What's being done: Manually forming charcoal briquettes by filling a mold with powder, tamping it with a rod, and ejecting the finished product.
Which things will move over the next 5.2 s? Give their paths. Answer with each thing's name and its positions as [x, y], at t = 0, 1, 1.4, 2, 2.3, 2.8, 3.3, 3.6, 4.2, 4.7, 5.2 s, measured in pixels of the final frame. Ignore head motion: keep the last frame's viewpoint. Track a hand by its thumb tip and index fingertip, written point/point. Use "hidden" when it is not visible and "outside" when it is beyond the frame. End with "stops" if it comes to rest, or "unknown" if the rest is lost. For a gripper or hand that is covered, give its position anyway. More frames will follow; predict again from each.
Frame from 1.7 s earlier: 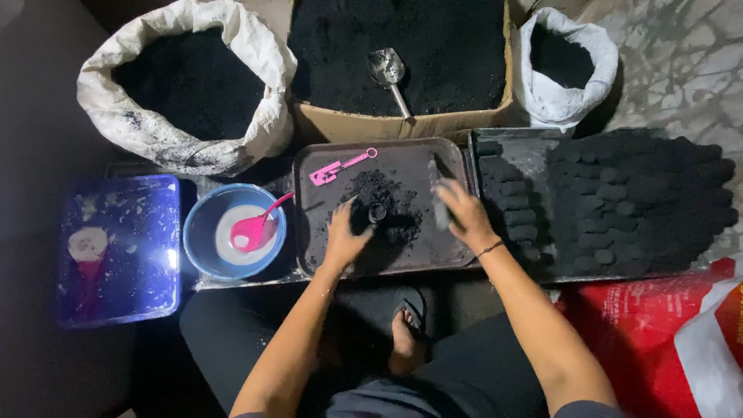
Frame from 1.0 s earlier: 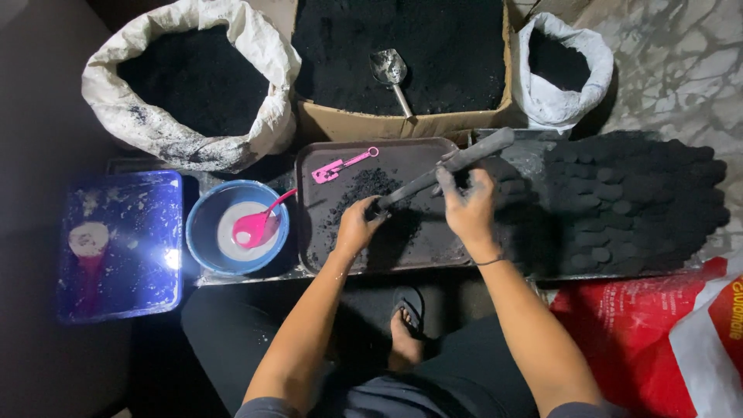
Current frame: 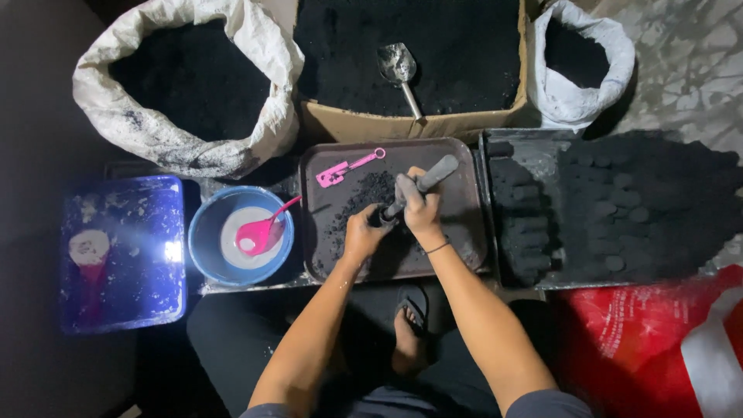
gray tamping rod: [419, 187] [431, 191] [453, 199] [432, 200] [407, 203] [394, 198] [395, 190] [404, 206] [411, 221] [406, 196] [404, 194]
right hand: [398, 171]/[406, 199] [414, 172]/[418, 198] [442, 174]/[449, 201] [413, 184]/[422, 208] [383, 193]/[393, 215] [375, 188]/[388, 211] [376, 182]/[389, 204] [390, 168]/[401, 198] [401, 186]/[412, 218] [415, 161]/[415, 195] [411, 159]/[409, 193]

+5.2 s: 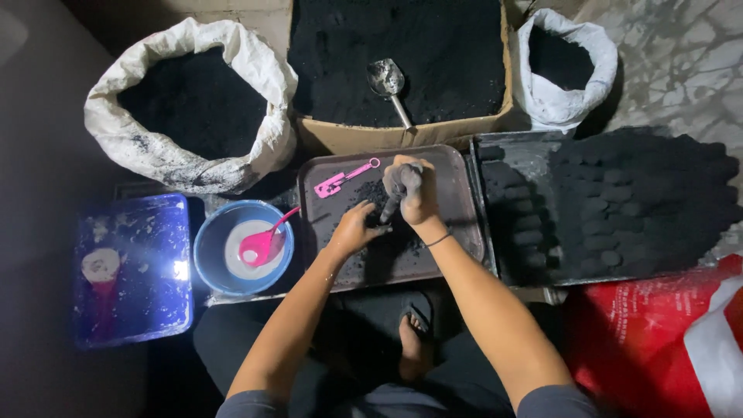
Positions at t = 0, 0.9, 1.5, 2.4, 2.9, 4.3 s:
gray tamping rod: [397, 195] [396, 199] [400, 190] [383, 207] [385, 194] [416, 207]
left hand: [384, 231]/[378, 205] [387, 233]/[376, 210] [389, 232]/[379, 210] [386, 236]/[377, 207] [401, 232]/[384, 207] [386, 237]/[381, 217]
right hand: [401, 162]/[403, 195] [399, 158]/[400, 191] [401, 165]/[407, 188] [372, 163]/[387, 197] [377, 159]/[391, 182] [442, 155]/[439, 182]

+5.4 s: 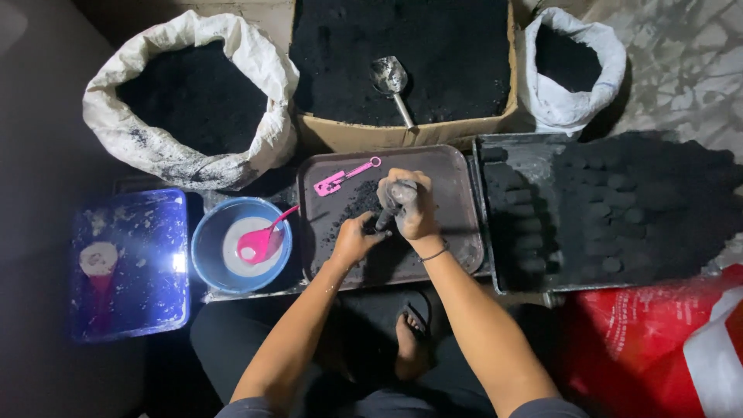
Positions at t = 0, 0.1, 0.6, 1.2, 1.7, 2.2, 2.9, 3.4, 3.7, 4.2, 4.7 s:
gray tamping rod: [394, 207] [391, 204] [394, 209] [414, 224] [401, 217] [382, 208] [394, 216] [381, 241] [380, 222] [377, 204] [375, 200]
right hand: [390, 182]/[400, 206] [390, 181]/[399, 203] [393, 175]/[402, 206] [414, 190]/[420, 218] [386, 189]/[396, 219] [364, 184]/[385, 211] [378, 192]/[391, 219] [358, 222]/[381, 247] [357, 202]/[380, 222] [350, 186]/[376, 204] [346, 181]/[367, 199]

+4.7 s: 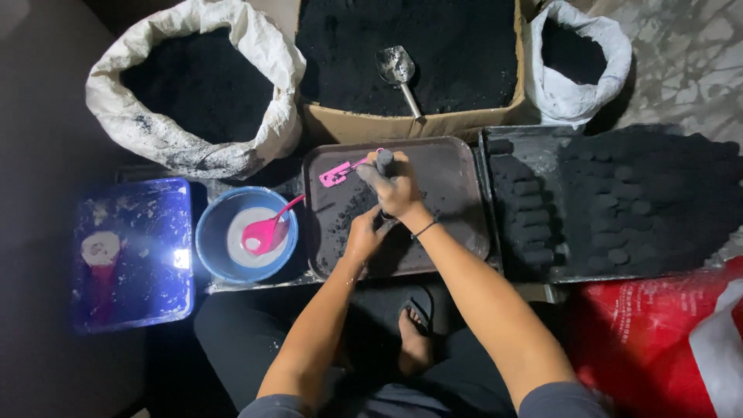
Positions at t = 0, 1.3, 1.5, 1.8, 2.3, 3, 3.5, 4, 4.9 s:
gray tamping rod: [385, 186] [394, 183] [393, 181] [396, 182] [413, 174] [411, 185] [414, 186] [431, 180] [398, 190]
right hand: [356, 166]/[377, 184] [368, 161]/[393, 183] [368, 160]/[392, 183] [373, 159]/[393, 183] [399, 138]/[411, 167] [396, 158]/[410, 185] [404, 161]/[420, 185] [429, 143]/[443, 171] [375, 175]/[395, 194]

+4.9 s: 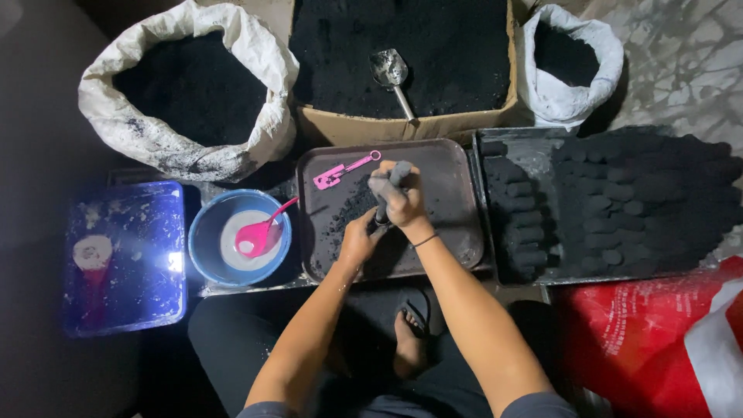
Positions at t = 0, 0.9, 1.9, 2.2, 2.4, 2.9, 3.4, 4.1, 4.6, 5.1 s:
gray tamping rod: [391, 193] [410, 196] [395, 202] [382, 203] [380, 203] [395, 211] [386, 216] [389, 198] [375, 200] [390, 198]
left hand: [385, 228]/[381, 208] [384, 226]/[380, 207] [385, 229]/[380, 209] [381, 232]/[378, 220] [381, 230]/[377, 224] [387, 228]/[381, 208] [383, 223]/[379, 208] [386, 226]/[382, 208] [384, 228]/[378, 220] [386, 229]/[381, 211]
right hand: [368, 178]/[389, 197] [393, 174]/[423, 198] [379, 184]/[402, 207] [361, 185]/[389, 207] [360, 185]/[388, 207] [380, 189]/[404, 215] [369, 192]/[391, 216] [368, 182]/[384, 192] [352, 178]/[370, 191] [364, 171]/[387, 191]

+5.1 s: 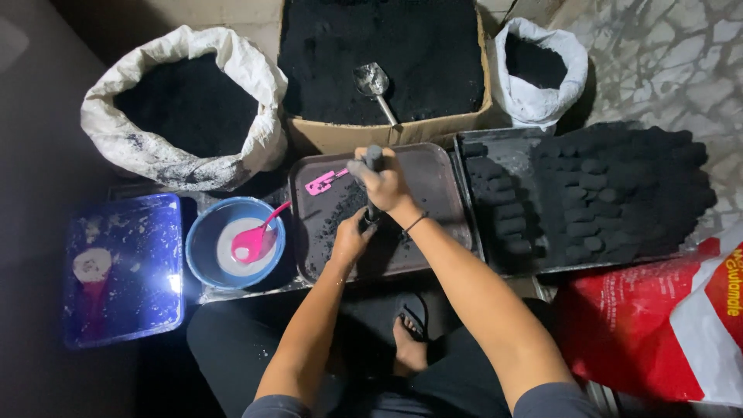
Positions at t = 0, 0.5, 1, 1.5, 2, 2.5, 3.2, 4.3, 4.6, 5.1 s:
gray tamping rod: [373, 186] [375, 183] [375, 178] [374, 177] [378, 185] [381, 179] [390, 177] [369, 190] [373, 193] [383, 193]
right hand: [348, 162]/[370, 179] [353, 167]/[366, 180] [356, 160]/[368, 177] [353, 151]/[364, 170] [360, 159]/[374, 181] [366, 157]/[382, 178] [377, 144]/[392, 169] [348, 171]/[363, 188] [355, 172]/[367, 187] [368, 166]/[384, 192]

